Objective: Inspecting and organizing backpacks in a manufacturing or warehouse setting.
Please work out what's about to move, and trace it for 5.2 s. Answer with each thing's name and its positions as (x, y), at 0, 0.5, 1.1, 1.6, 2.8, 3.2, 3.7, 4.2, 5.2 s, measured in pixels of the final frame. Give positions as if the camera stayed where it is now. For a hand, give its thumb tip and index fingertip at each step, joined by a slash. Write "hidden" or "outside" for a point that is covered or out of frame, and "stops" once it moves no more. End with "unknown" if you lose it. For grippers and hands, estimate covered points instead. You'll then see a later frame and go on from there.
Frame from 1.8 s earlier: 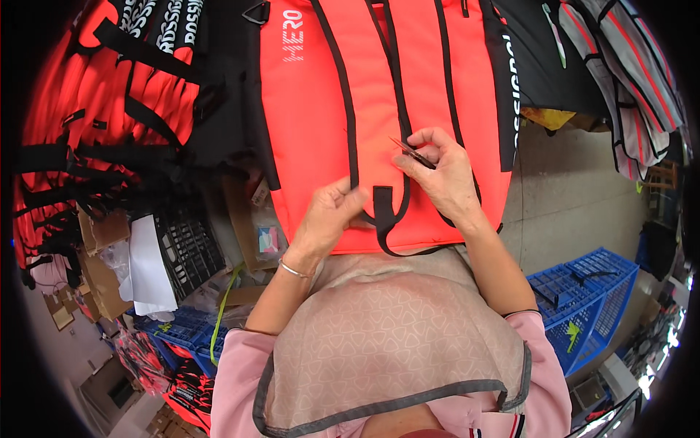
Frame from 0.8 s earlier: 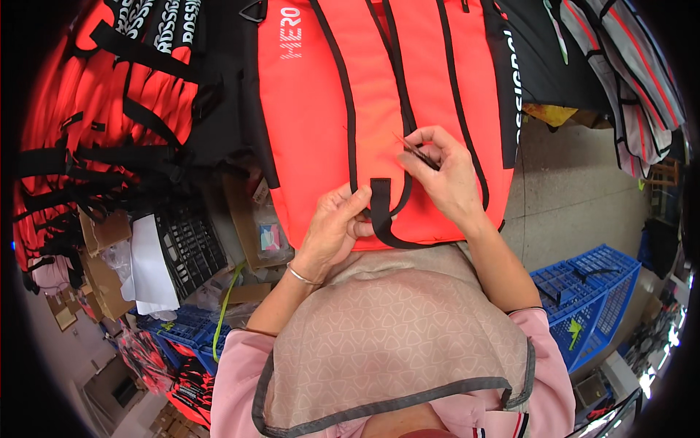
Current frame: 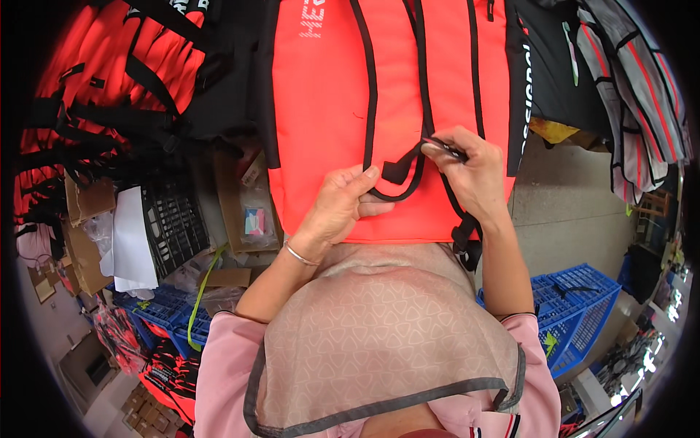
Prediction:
black thread snips: (446, 148) (446, 143) (456, 183) (438, 135) (440, 193) (436, 192) (446, 183) stops
left hand: (374, 164)/(390, 171) (376, 164)/(388, 174) (403, 207)/(401, 175) (393, 200)/(400, 185) (386, 188)/(400, 184) (386, 189)/(401, 180) (400, 189)/(407, 171) (398, 190)/(409, 173) (394, 189)/(409, 172)
right hand: (430, 153)/(435, 143) (428, 146)/(434, 140) (428, 189)/(432, 168) (419, 135)/(420, 118) (439, 204)/(455, 189) (435, 203)/(450, 186) (436, 188)/(442, 174) (438, 194)/(450, 180) (436, 193)/(448, 181)

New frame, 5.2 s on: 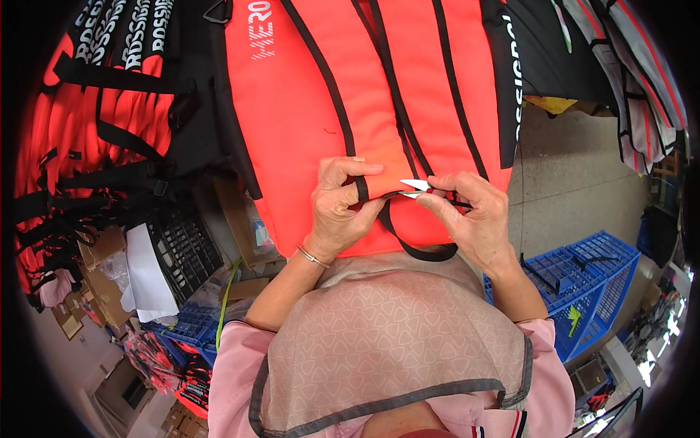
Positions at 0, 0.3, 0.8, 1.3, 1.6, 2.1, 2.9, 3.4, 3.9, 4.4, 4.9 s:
black thread snips: (431, 192) (428, 190) (413, 172) (448, 165) (420, 164) (458, 163) (481, 105) (385, 102) (431, 209) (412, 215) (464, 219)
left hand: (381, 197)/(392, 180) (380, 196)/(390, 180) (387, 183)/(386, 170) (386, 175)/(389, 171) (387, 173)/(391, 168) (377, 164)/(384, 165) (397, 170)/(387, 182) (406, 176)/(394, 186) (403, 163)/(390, 185) (402, 164)/(389, 186) (399, 162)/(394, 179)
right hand: (423, 199)/(435, 184) (418, 198)/(430, 184) (425, 170)/(421, 167) (436, 173)/(453, 158) (418, 174)/(437, 160) (437, 176)/(450, 159) (477, 109)/(476, 93) (382, 104)/(388, 94) (440, 197)/(418, 186) (419, 202)/(414, 189) (440, 225)/(441, 219)

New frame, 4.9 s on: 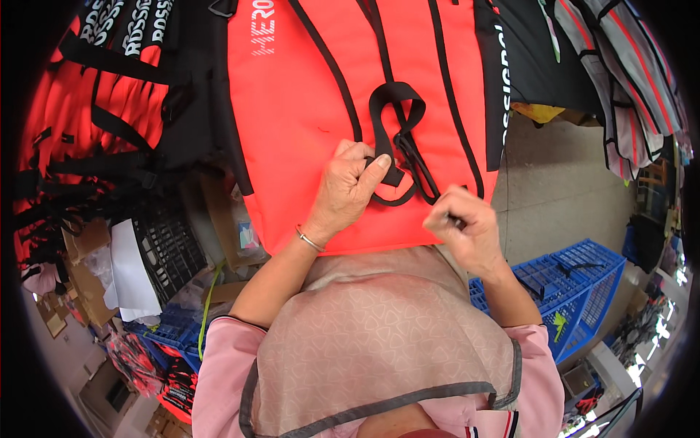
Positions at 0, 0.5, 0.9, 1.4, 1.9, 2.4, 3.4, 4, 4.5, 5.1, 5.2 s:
black thread snips: (452, 220) (441, 188) (426, 180) (416, 182) (398, 190) (466, 171) (466, 133) (484, 211) (436, 171) (435, 112) (426, 145)
left hand: (389, 162)/(383, 179) (390, 170)/(378, 185) (393, 180)/(383, 186) (391, 183)/(383, 188) (390, 183)/(383, 189) (389, 184)/(376, 191) (390, 187)/(376, 195) (377, 151)/(380, 170) (364, 133)/(384, 151) (330, 116)/(350, 176) (323, 133)/(335, 193)
right hand: (428, 225)/(429, 219) (430, 186)/(428, 167) (411, 183)/(409, 168) (422, 183)/(413, 171) (417, 184)/(411, 174) (441, 168)/(441, 160) (452, 138)/(452, 129) (459, 212)/(466, 173) (406, 176)/(415, 132) (403, 127)/(405, 118) (405, 164)/(401, 144)

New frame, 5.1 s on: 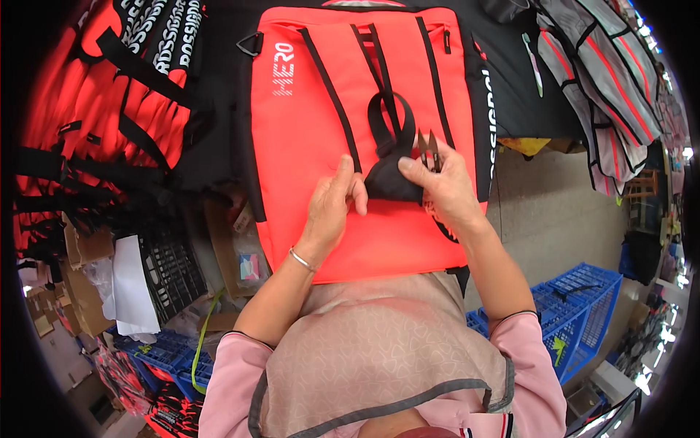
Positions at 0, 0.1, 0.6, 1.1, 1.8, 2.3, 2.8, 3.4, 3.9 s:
red HERO backpack: (365, 142) (366, 141) (364, 145) (367, 148) (368, 143) (365, 146) (365, 147) (383, 151) (382, 151)
black thread snips: (431, 153) (424, 182) (481, 177) (472, 182) (393, 177) (386, 174) (388, 172) (533, 183) (470, 264)
left hand: (343, 156)/(358, 210) (337, 171)/(345, 224) (336, 246)/(359, 232) (356, 257)/(377, 240) (358, 137)/(363, 149) (362, 136)/(367, 151) (359, 137)/(366, 150) (392, 277)/(375, 264) (426, 233)/(466, 203)
right hand: (404, 167)/(406, 159) (406, 197)/(403, 181) (460, 170)/(458, 169) (447, 179)/(447, 182) (395, 190)/(404, 167) (392, 181)/(395, 162) (394, 179)/(401, 162) (512, 176)/(519, 167) (459, 264)/(471, 265)

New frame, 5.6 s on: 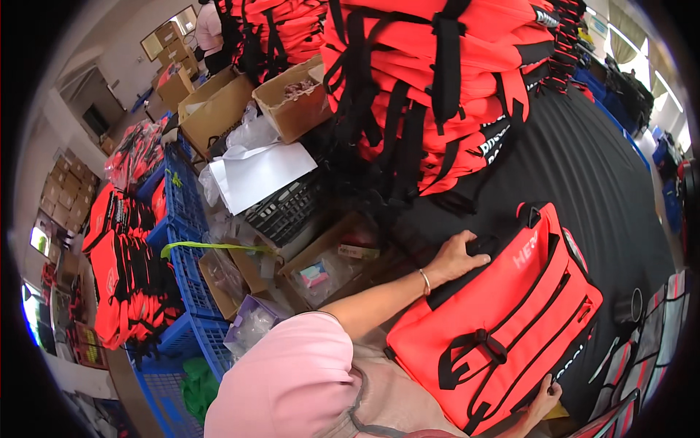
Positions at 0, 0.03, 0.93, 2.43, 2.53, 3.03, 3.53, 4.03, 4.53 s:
red HERO backpack: (505, 318) (505, 317) (497, 323) (610, 387) (617, 391) (594, 432) (591, 412) (529, 344) (494, 327)
black thread snips: (553, 384) (554, 384) (548, 390) hidden hidden hidden hidden (619, 399) (540, 398)
left hand: (485, 258)/(473, 239) (487, 261)/(474, 241) (430, 308)/(428, 271) (613, 289)/(609, 278) (632, 296)/(615, 289) (649, 337)/(625, 332) (655, 291)/(622, 292) (552, 170)/(533, 169) (411, 384)/(434, 384)
right hand: (551, 378)/(554, 383) (552, 377)/(554, 383) (546, 380)/(539, 387) unknown

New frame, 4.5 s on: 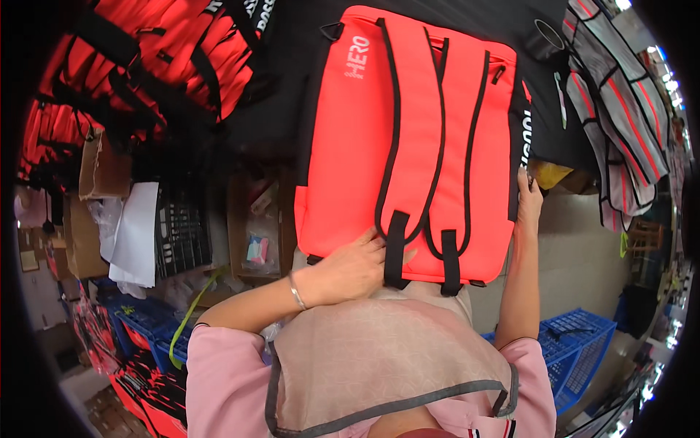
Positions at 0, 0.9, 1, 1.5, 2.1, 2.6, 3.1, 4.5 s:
red HERO backpack: (413, 153) (417, 140) (420, 143) (420, 126) (419, 124) (414, 118) (409, 118) (413, 121)
black thread snips: (529, 178) (517, 185) (523, 187) (513, 167) (516, 182) (516, 185) (510, 181) (516, 186)
left hand: (385, 273)/(406, 255) (324, 211)/(298, 184) (326, 208)/(301, 181) (313, 187)/(325, 175) unknown
right hand: (520, 167)/(516, 170) (508, 180)/(512, 170) (513, 180)/(520, 167) (505, 164)/(515, 150) (509, 173)/(513, 165) (506, 177)/(513, 168) (502, 171)/(508, 164) (506, 175)/(507, 172)

